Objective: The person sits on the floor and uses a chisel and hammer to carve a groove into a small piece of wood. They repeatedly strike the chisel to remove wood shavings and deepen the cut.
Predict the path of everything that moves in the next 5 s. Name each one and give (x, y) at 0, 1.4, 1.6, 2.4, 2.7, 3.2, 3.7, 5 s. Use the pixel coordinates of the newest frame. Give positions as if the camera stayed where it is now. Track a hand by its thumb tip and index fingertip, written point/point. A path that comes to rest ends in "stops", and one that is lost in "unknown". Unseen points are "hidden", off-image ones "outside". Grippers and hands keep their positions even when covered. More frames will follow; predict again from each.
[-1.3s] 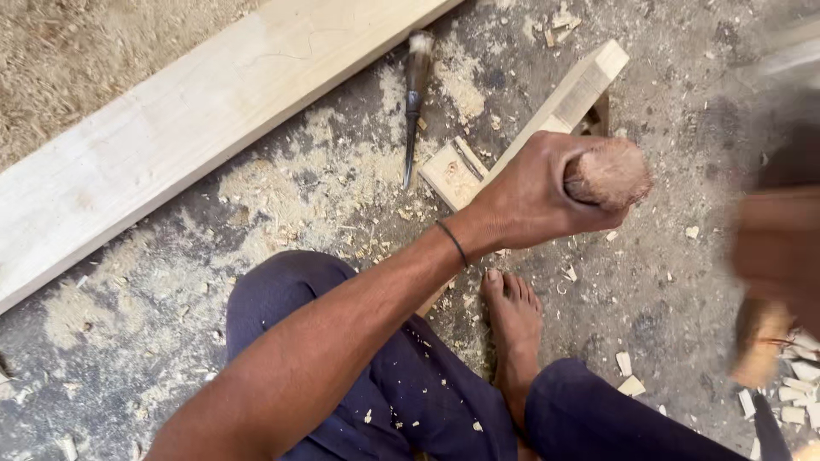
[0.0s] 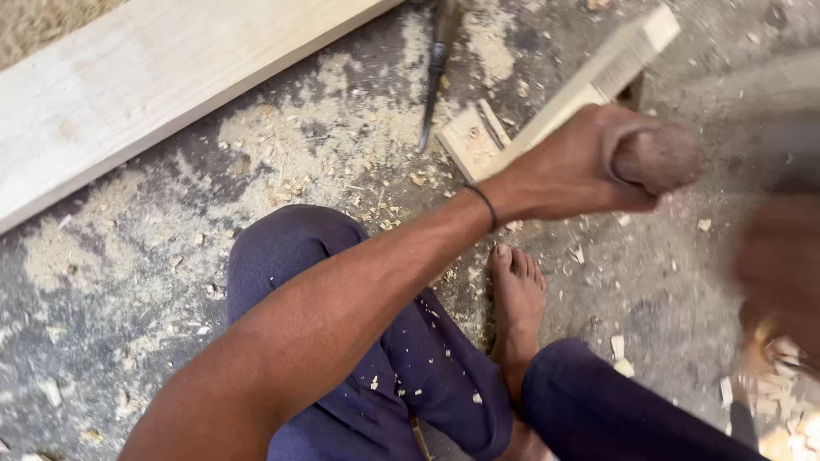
chisel with a thick, frayed wooden handle: (651, 158) (669, 71) (668, 74) (658, 109) (656, 118) (688, 143) (690, 143) (653, 181)
iron-headed hammer with wooden handle: (782, 218) (749, 351) (732, 348) (759, 341) (783, 219) (794, 361) (794, 345) (774, 366)
left hand: (646, 208)/(667, 148) (700, 123)/(673, 66) (712, 116)/(674, 43) (698, 155)/(677, 86) (696, 165)/(691, 111) (700, 202)/(709, 116) (695, 197)/(711, 128) (739, 207)/(733, 120)
right hand: (521, 239)/(529, 237) (515, 259)/(513, 256) (731, 258)/(713, 289) (792, 238)/(819, 279) (767, 222)/(741, 271) (506, 261)/(512, 262) (509, 261)/(507, 264) (801, 261)/outside

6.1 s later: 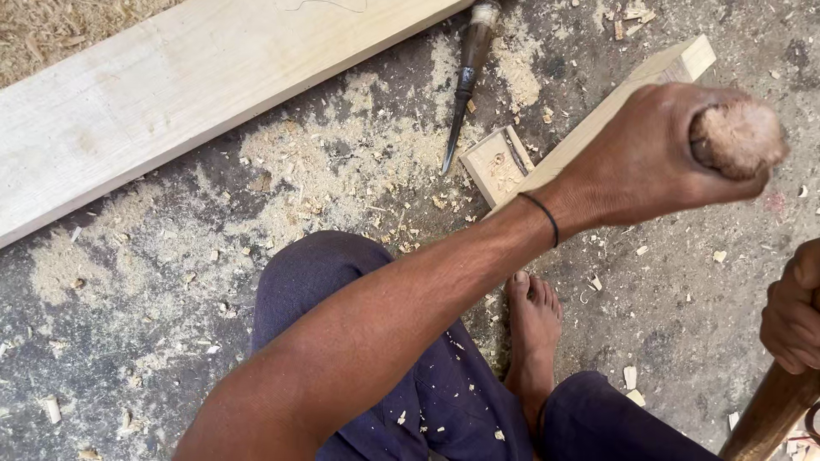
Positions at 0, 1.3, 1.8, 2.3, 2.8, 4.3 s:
chisel with a thick, frayed wooden handle: (733, 138) (689, 134) (705, 163) (668, 174) (695, 174) (715, 223)
iron-headed hammer with wooden handle: (782, 400) (784, 418) (794, 181) (771, 186) (805, 195) (815, 344)
left hand: (759, 194)/(751, 115) (735, 189)/(728, 128) (727, 230)/(733, 149) (718, 227)/(719, 165) (708, 234)/(715, 165) (787, 212)/(768, 164)
right hand: (561, 271)/(551, 268) (515, 283)/(524, 279) (516, 278)/(522, 277) (514, 278)/(520, 276) (515, 277)/(520, 274) (779, 336)/(714, 352)

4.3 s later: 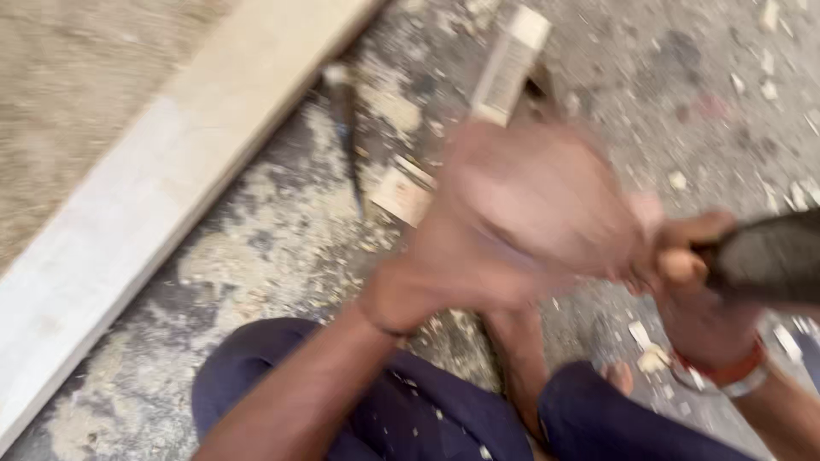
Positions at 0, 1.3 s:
chisel with a thick, frayed wooden handle: (545, 199) (596, 127)
iron-headed hammer with wooden handle: (750, 256) (702, 255)
left hand: (589, 169)/(567, 126) (622, 177)/(608, 137)
right hand: (701, 264)/(672, 295) (705, 237)/(689, 235)

